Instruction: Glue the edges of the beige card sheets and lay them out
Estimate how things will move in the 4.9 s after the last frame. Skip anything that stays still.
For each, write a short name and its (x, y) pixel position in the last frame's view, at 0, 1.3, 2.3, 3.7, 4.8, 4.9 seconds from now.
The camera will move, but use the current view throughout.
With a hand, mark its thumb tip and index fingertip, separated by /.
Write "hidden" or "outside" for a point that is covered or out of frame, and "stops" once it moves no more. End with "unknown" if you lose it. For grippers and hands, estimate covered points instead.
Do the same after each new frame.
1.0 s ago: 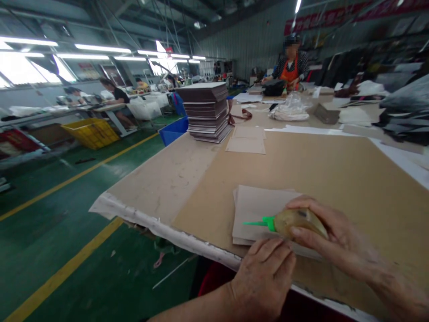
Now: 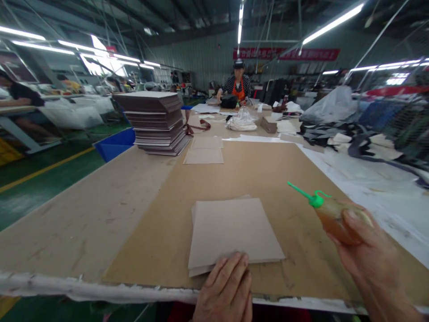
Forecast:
glue bottle with green nozzle: (339, 220) (232, 253) (213, 241) (223, 187) (275, 186) (278, 187)
left hand: (246, 290)/(252, 275) (254, 304)/(254, 278) (253, 299)/(253, 280) (249, 286)/(250, 278) (246, 291)/(251, 278) (246, 293)/(252, 278)
right hand: (341, 211)/(338, 204) (230, 254)/(223, 243) (204, 247)/(209, 247) (219, 190)/(221, 188) (269, 185)/(274, 185) (271, 187)/(275, 186)

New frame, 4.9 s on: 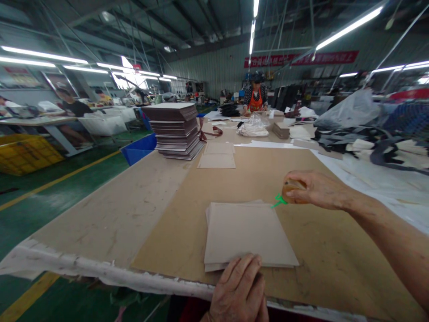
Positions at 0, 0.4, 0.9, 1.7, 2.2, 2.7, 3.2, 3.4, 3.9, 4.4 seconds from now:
glue bottle with green nozzle: (292, 192) (311, 214) (322, 230) (336, 245) (331, 238) (349, 254) (330, 236) (337, 244) (308, 211) (325, 231)
left hand: (260, 294)/(265, 280) (260, 295)/(266, 279) (262, 296)/(267, 280) (263, 296)/(267, 280) (262, 296)/(267, 279) (262, 296)/(267, 280) (262, 295)/(267, 280) (261, 295)/(267, 279) (262, 295)/(267, 280) (265, 301)/(267, 284)
right hand: (285, 192)/(289, 191) (301, 216)/(307, 217) (312, 230)/(312, 228) (322, 246)/(320, 241) (322, 241)/(316, 232) (336, 256)/(326, 245) (321, 239)/(316, 230) (326, 245)/(319, 237) (304, 212)/(303, 208) (323, 224)/(316, 219)

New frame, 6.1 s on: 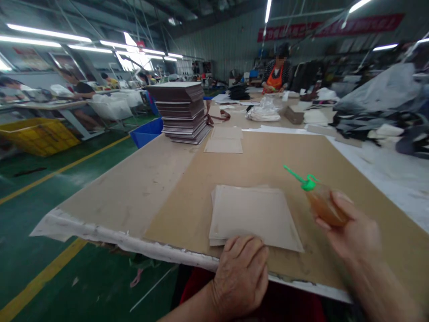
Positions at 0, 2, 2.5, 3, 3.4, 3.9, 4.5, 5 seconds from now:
glue bottle with green nozzle: (326, 205) hidden hidden (317, 229) (319, 235) (313, 247) (330, 254) (348, 270)
beige card sheet: (252, 216) (230, 165) (218, 166) (222, 164) stops
left hand: (267, 268)/(272, 254) (195, 173)/(193, 172) (194, 164)/(194, 166) (197, 162)/(195, 166) (214, 227)/(215, 222) (216, 238)/(214, 232) (211, 235)/(208, 227) (211, 251)/(202, 244)

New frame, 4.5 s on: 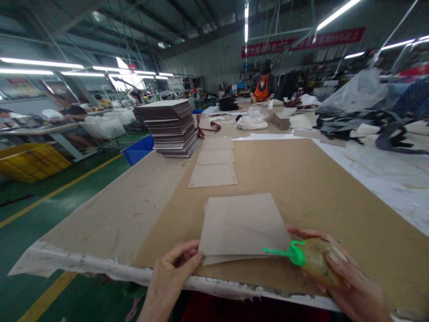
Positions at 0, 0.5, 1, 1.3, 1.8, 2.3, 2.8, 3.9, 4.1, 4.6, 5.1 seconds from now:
glue bottle with green nozzle: (320, 261) (339, 277) (330, 246) (278, 239) (230, 250) (222, 253) (225, 231) (232, 190) (234, 195) (281, 193) (305, 200)
beige card sheet: (243, 224) (242, 237) (242, 236) (242, 231) (242, 235) stops
left hand: (202, 254)/(200, 245) (203, 272)/(194, 265) (201, 274)/(193, 265) (258, 292)/(261, 267) (261, 280)/(261, 263) (258, 277)/(259, 261) (259, 274)/(260, 258) (256, 273)/(258, 255) (256, 273)/(258, 255) (253, 275)/(258, 253) (252, 273)/(259, 253)
right hand: (322, 247)/(301, 234) (339, 258)/(316, 245) (332, 235)/(319, 226) (276, 239)/(272, 220) (227, 254)/(221, 244) (217, 254)/(220, 259) (217, 233)/(218, 233) (225, 191)/(228, 190) (230, 194)/(233, 194) (274, 194)/(278, 194) (296, 199)/(297, 200)

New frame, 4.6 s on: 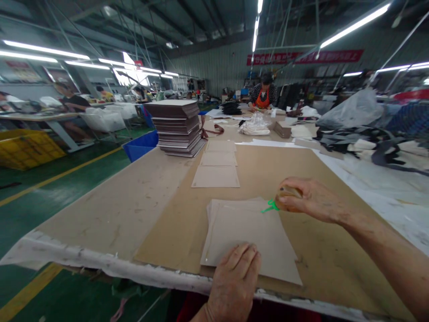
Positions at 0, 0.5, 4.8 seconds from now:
glue bottle with green nozzle: (287, 198) (310, 206) hidden
beige card sheet: (247, 233) (247, 233) (173, 166)
left hand: (257, 277)/(261, 256) (256, 274)/(262, 256) (172, 176)/(170, 174)
right hand: (280, 198)/(283, 199) (302, 205)/(302, 206) unknown

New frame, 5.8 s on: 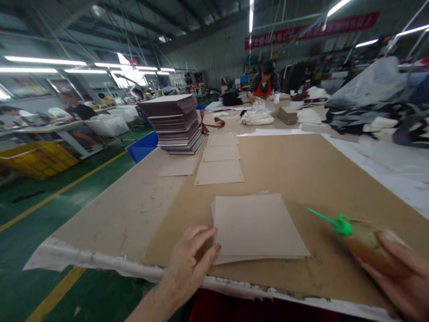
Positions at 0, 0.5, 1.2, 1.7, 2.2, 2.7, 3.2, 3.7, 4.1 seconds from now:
glue bottle with green nozzle: (372, 247) (317, 249) (333, 243) (264, 246) (247, 240) (241, 208) (238, 188) (252, 183) (290, 183)
left hand: (217, 246)/(220, 234) (221, 254)/(221, 238) (246, 284)/(253, 268) (282, 294)/(279, 266) (286, 297)/(281, 267) (285, 295)/(278, 271) (284, 291)/(277, 271) stops
right hand: (375, 230)/(362, 225) (318, 238)/(302, 223) (332, 233)/(318, 222) (261, 249)/(253, 234) (238, 243)/(236, 237) (234, 209)/(235, 207) (232, 188)/(237, 188) (247, 184)/(251, 183) (281, 184)/(289, 183)

